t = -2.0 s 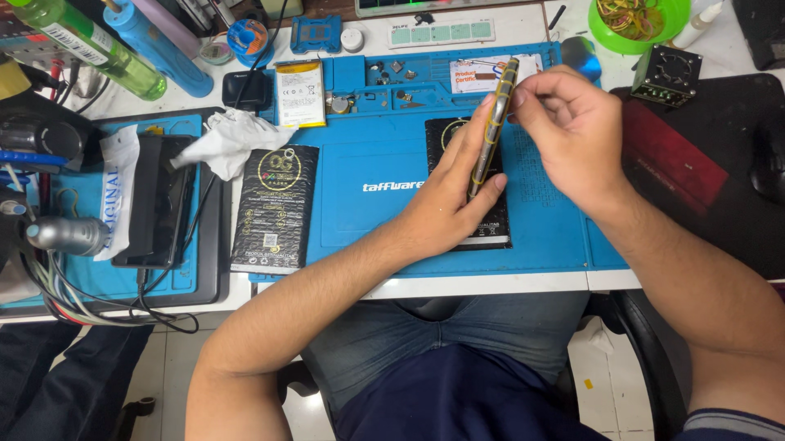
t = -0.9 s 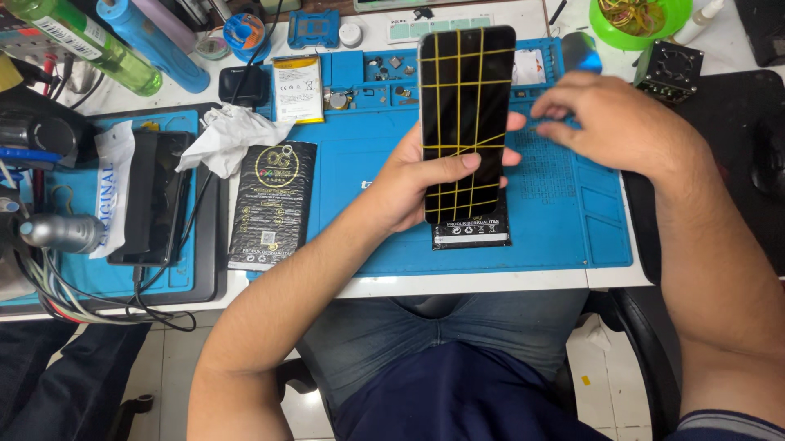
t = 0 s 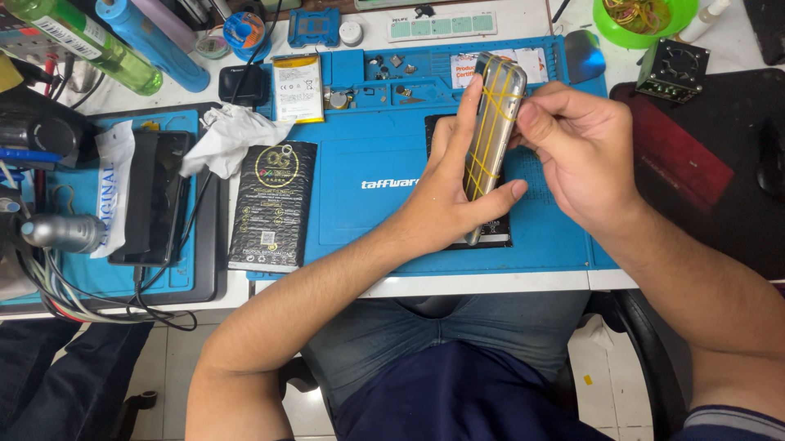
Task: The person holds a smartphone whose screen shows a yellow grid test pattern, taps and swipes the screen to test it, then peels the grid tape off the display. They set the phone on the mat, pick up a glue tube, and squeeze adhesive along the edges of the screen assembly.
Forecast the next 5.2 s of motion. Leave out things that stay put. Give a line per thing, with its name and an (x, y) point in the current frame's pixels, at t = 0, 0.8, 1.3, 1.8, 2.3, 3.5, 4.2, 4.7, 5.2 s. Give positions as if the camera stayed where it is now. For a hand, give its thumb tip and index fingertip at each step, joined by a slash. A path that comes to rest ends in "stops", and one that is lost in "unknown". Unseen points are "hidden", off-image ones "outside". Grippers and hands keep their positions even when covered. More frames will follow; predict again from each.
black smartphone: (493, 141) (418, 103) (485, 135) (504, 131) (439, 119) (525, 144) (475, 136) (494, 157) (504, 195)
yellow rubber band: (505, 108) (508, 178) (547, 166) (547, 166) hidden hidden hidden hidden hidden
yellow rubber band: hidden hidden hidden (515, 105) (496, 155) hidden hidden hidden hidden
yellow rubber band: hidden hidden hidden hidden hidden hidden (481, 84) (502, 113) (614, 58)
yellow rubber band: hidden hidden hidden hidden hidden hidden (474, 163) (491, 178) (491, 215)
yellow rubber band: hidden hidden hidden hidden hidden hidden (466, 215) (480, 225) (454, 249)
left hand: (520, 196)/(468, 82) (381, 81)/(447, 83) (473, 165)/(505, 107) (530, 203)/(482, 98) (472, 158)/(442, 88) (490, 201)/(515, 113) (469, 177)/(513, 133) (497, 191)/(524, 143) (490, 223)/(535, 181)
right hand: (531, 109)/(519, 113) (537, 152)/(538, 153) (557, 105)/(558, 94) (535, 110)/(527, 108) (533, 150)/(534, 151) (578, 83)/(579, 84) (557, 104)/(560, 88) (523, 112)/(529, 107) (624, 62)/(623, 57)

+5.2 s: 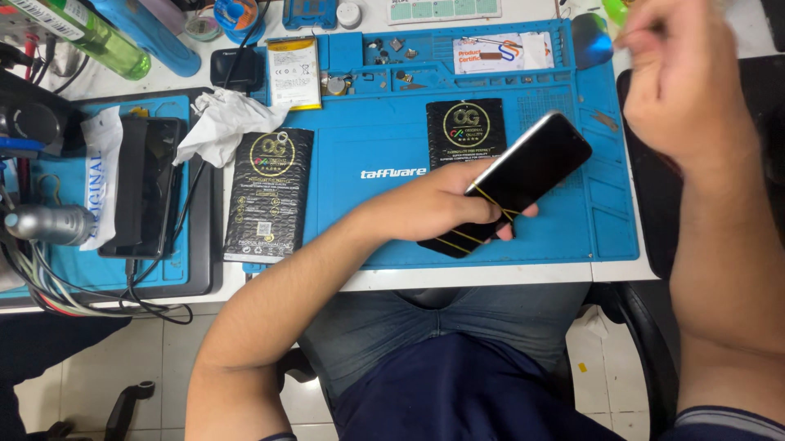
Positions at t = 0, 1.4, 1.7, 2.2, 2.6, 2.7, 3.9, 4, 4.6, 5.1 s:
black smartphone: (509, 184) (510, 137) (496, 219) (454, 84) (456, 83) (454, 83) (494, 128) (496, 129) (508, 132) (532, 151)
yellow rubber band: (494, 205) (538, 104) (662, 30) hidden hidden hidden hidden hidden hidden hidden
yellow rubber band: (456, 240) (469, 218) (438, 258) (459, 151) (458, 157) (459, 156) hidden hidden hidden hidden
left hand: (494, 213)/(541, 169) (484, 197)/(507, 107) (465, 244)/(528, 165) (450, 109)/(441, 34) (462, 119)/(436, 46) (459, 117)/(430, 42) (487, 160)/(496, 96) (484, 165)/(493, 95) (493, 180)/(499, 103) (514, 216)/(526, 131)
right hand: (637, 44)/(636, 38) (615, 57)/(642, 28) (646, 31)/(645, 25) (525, 130)/(525, 110) (484, 142)/(488, 137) (480, 137)/(486, 131) (496, 228)/(510, 177) (496, 223)/(503, 200) (512, 230)/(519, 190) (647, 197)/(609, 116)

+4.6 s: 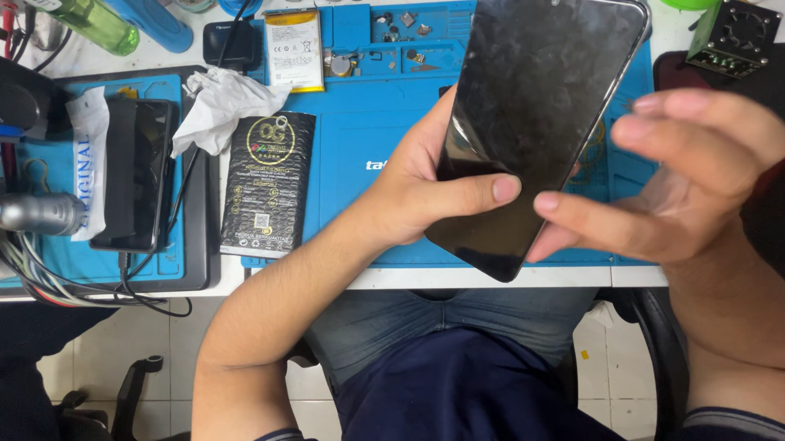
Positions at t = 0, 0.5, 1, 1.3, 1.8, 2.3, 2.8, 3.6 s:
black smartphone: (534, 129) (562, 153) (571, 195) (549, 137) (460, 112) (453, 139) (467, 152) (438, 133)
bunch of yellow rubber bands: (591, 149) (591, 149) (591, 149) (591, 149) (591, 149) (591, 149) (591, 149) (567, 160)
left hand: (514, 185)/(524, 93) (536, 226)/(555, 127) (537, 249)/(571, 165) (453, 150)/(427, 47) (415, 61)/(417, 25) (464, 116)/(449, 48) (484, 140)/(462, 60) (454, 106)/(422, 21)
right hand: (532, 239)/(543, 197) (703, 217)/(660, 115) (638, 157)/(605, 115) (683, 152)/(720, 72) (549, 245)/(592, 178) (485, 288)/(516, 257) (480, 297)/(515, 216) (564, 179)/(559, 127)

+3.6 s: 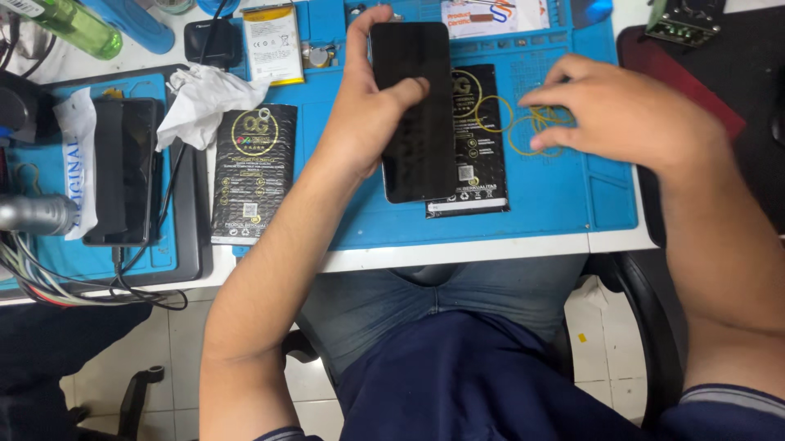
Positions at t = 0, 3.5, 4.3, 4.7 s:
black smartphone: (415, 110) (452, 160) stops
black glue tube: hidden outside (584, 247) (578, 232)
small white glue cap: hidden hidden (499, 252) (470, 224)
left hand: (427, 82)/(392, 3) (453, 240)/(433, 173) (484, 260)/(481, 251) (469, 240)/(467, 220)
right hand: (537, 149)/(530, 101) (709, 95)/(694, 61) (559, 285)/(537, 226) (553, 238)/(519, 210)

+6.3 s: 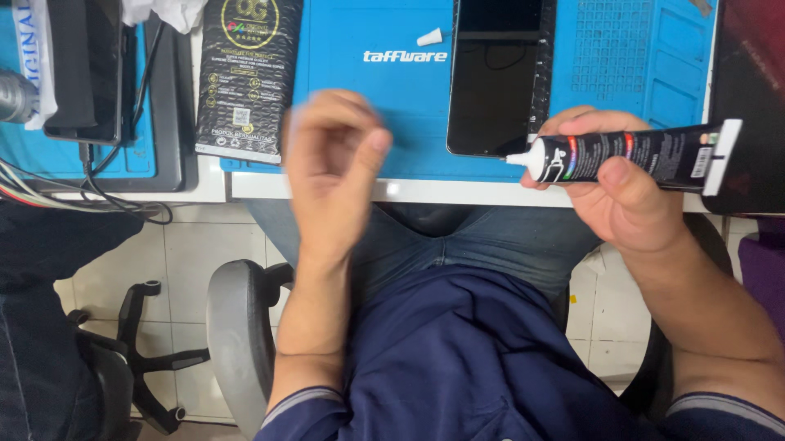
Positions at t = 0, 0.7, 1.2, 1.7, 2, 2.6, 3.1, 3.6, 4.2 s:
black smartphone: (493, 71) (496, 66) (496, 63) (496, 63) (498, 65) (501, 77) (507, 84) stops
black glue tube: (628, 158) (602, 203) (615, 181) (622, 174) (648, 141) (639, 130) (640, 140) (646, 144) (637, 148)
black bubble-wrap pouch: (540, 71) (540, 71) (540, 71) (540, 71) (540, 71) (507, 67) (510, 77) stops
left hand: (378, 131)/(367, 141) (462, 160)/(487, 72) (406, 118)/(405, 123) (414, 116)/(403, 91) (437, 139)/(448, 80) (462, 176)/(452, 79) (462, 177)/(467, 104) (465, 172)/(481, 130) (426, 121)/(425, 113)
right hand: (613, 165)/(576, 140) (548, 202)/(544, 156) (564, 187)/(549, 149) (575, 181)/(552, 147) (618, 138)/(576, 116) (625, 117)/(580, 105) (621, 131)/(576, 115) (614, 140)/(576, 122) (600, 149)/(571, 128)

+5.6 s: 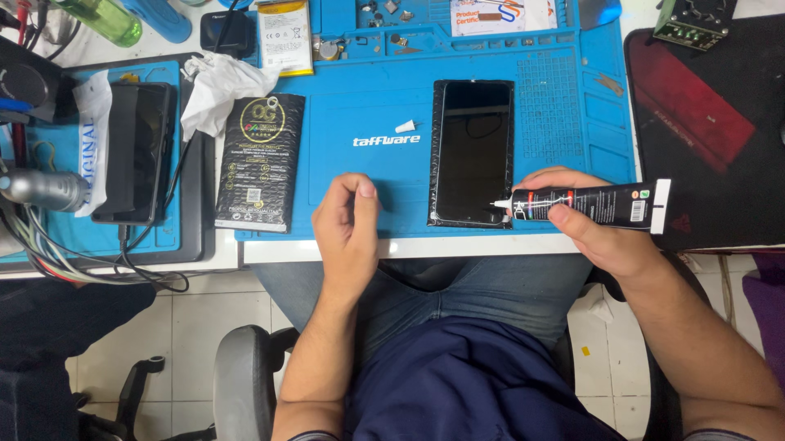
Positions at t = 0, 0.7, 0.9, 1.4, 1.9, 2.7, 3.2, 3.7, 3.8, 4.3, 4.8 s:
black glue tube: (585, 206) (585, 207) (585, 208) (588, 227) (583, 256) (569, 265) (576, 266) (583, 269) (592, 267) (585, 265) (593, 266)
small white glue cap: (406, 126) (411, 131) (405, 128) (391, 120) stops
left hand: (370, 184)/(375, 193) (401, 156)/(412, 130) (390, 154)/(399, 125) (415, 201)/(463, 180) (432, 230)/(468, 198) stops
right hand: (553, 212)/(526, 192) (550, 215)/(526, 194) (549, 216)/(526, 193) (549, 231)/(530, 207) (534, 261)/(528, 226) (520, 274)/(518, 232) (527, 273)/(526, 233) (534, 272)/(532, 235) (536, 271)/(533, 234) (532, 269)/(532, 233) (540, 269)/(540, 233)

